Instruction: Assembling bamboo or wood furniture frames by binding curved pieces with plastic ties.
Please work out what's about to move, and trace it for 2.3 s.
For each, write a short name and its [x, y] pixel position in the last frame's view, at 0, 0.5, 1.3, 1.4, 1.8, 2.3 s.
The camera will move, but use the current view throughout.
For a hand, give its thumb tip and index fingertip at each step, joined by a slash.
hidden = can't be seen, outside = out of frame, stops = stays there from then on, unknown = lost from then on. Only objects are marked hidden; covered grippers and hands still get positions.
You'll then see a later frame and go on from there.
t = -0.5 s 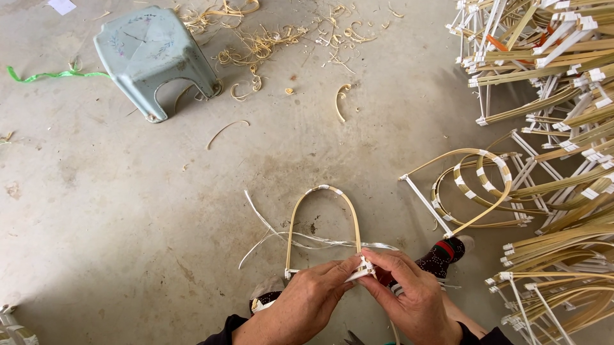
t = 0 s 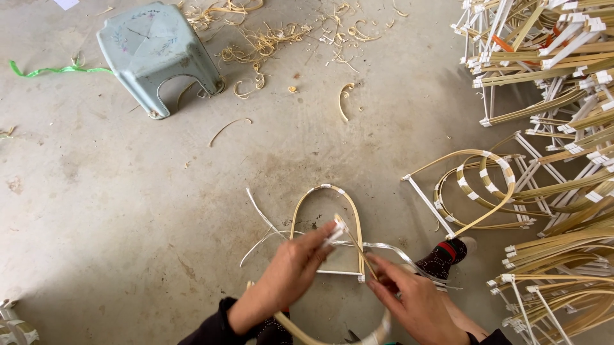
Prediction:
bamboo arch frame with white crossbar: [321, 290] [327, 240] stops
bamboo arch frame with white crossbar: [461, 189] [461, 189] [437, 178] [395, 190] [327, 243] [327, 243]
bamboo arch frame with white crossbar: [478, 197] [478, 197] [478, 197] [478, 197] [478, 197] [464, 199]
left hand: [332, 251]/[335, 226] [295, 231]/[281, 213] [290, 227]/[282, 213] [286, 222]/[283, 213] [290, 230]/[283, 218] [292, 233]/[283, 215]
right hand: [370, 282]/[370, 249] [362, 239]/[364, 234] [426, 226]/[429, 217] [400, 246]/[399, 238] [380, 243]/[381, 224] [442, 222]/[444, 219]

